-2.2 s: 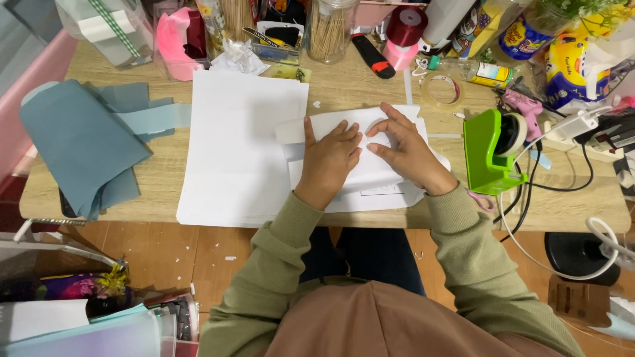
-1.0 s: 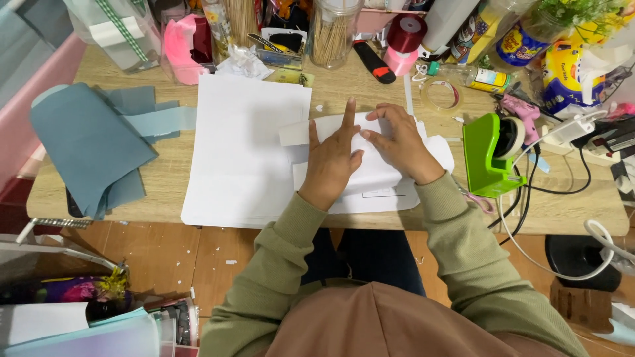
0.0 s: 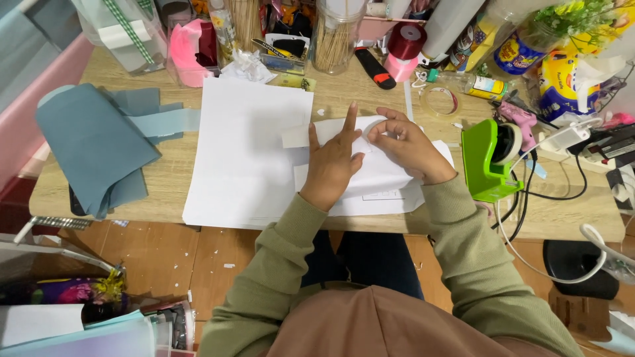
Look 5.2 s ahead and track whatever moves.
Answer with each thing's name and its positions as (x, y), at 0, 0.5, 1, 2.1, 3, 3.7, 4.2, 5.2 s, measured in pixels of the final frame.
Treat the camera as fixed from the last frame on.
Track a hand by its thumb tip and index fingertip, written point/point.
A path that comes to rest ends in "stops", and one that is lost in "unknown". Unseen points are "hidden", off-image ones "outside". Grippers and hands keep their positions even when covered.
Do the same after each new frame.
left hand: (358, 157)/(349, 106) (360, 156)/(354, 110) (361, 155)/(355, 111) (365, 154)/(362, 139) (402, 196)/(390, 153) (340, 166)/(357, 159) (373, 186)/(375, 171) (354, 183)/(356, 141)
right hand: (370, 138)/(367, 136) (372, 141)/(372, 138) (365, 135)/(365, 134) (372, 164)/(372, 152) (468, 178)/(478, 157) (389, 266)/(378, 240) (422, 173)/(410, 161) (402, 198)/(415, 157)

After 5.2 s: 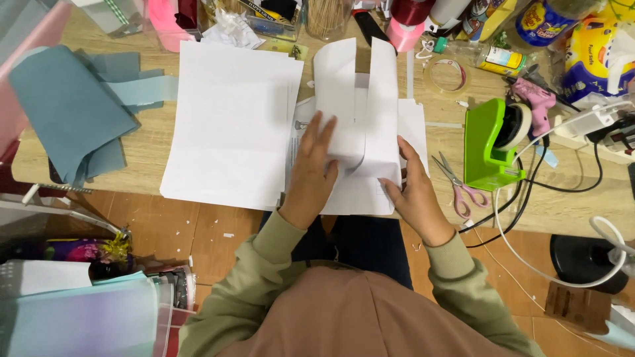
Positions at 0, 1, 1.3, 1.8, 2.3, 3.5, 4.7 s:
left hand: (333, 162)/(335, 117) (321, 177)/(302, 137) (323, 174)/(309, 141) (343, 154)/(363, 128) (368, 136)/(376, 125) (364, 155)/(377, 126) (367, 155)/(378, 117)
right hand: (384, 181)/(402, 137) (334, 182)/(316, 165) (325, 187)/(317, 173) (364, 163)/(363, 137) (370, 160)/(358, 150) (365, 173)/(361, 176) (378, 186)/(399, 156)

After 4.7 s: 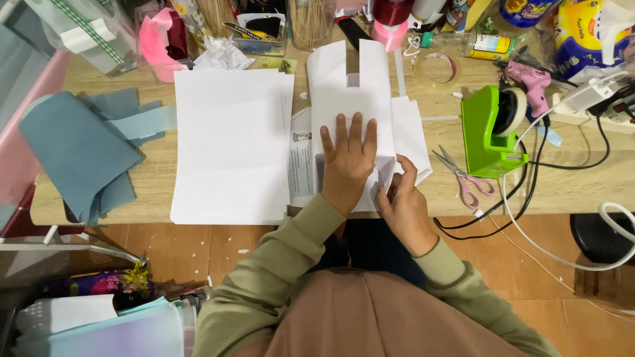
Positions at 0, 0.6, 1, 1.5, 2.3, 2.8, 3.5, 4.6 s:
left hand: (366, 161)/(372, 123) (365, 163)/(374, 120) (365, 161)/(373, 124) (368, 164)/(376, 124) (363, 165)/(372, 123) (352, 161)/(333, 116) (313, 175)/(297, 135) (329, 135)/(347, 124)
right hand: (381, 191)/(398, 159) (391, 178)/(393, 139) (390, 180)/(386, 183) (343, 223)/(340, 211) (383, 176)/(396, 156) (370, 158)/(362, 138) (366, 159)/(356, 141) (370, 160)/(360, 133)

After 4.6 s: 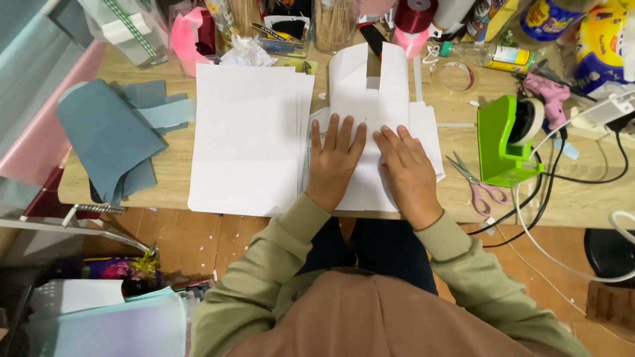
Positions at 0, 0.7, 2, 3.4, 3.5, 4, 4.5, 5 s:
left hand: (345, 135)/(364, 125) (348, 143)/(363, 130) (327, 178)/(334, 179) (346, 161)/(347, 143) stops
right hand: (384, 162)/(376, 135) (351, 224)/(352, 205) (406, 194)/(401, 191) (387, 172)/(383, 145) (385, 171)/(383, 146) (378, 167)/(383, 143) (371, 165)/(382, 140) (371, 168)/(380, 137)

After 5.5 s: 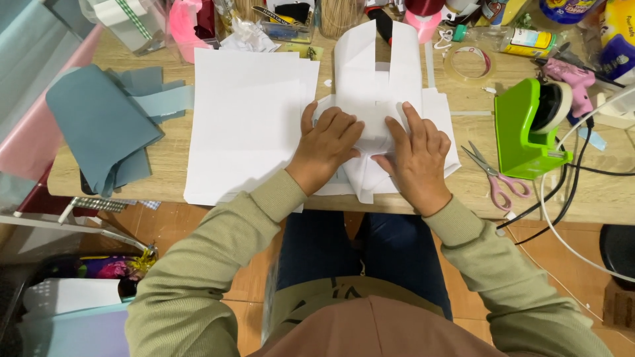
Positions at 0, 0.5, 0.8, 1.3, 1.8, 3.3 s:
left hand: (355, 151)/(360, 129) (349, 157)/(369, 129) (350, 154)/(371, 124) (352, 150)/(369, 124) (354, 147)/(369, 122) (360, 139)/(375, 116)
right hand: (373, 154)/(390, 121) (377, 167)/(374, 152) (381, 157)/(379, 156) (410, 188)/(405, 181) (360, 192)/(361, 187) (339, 205)/(355, 166)

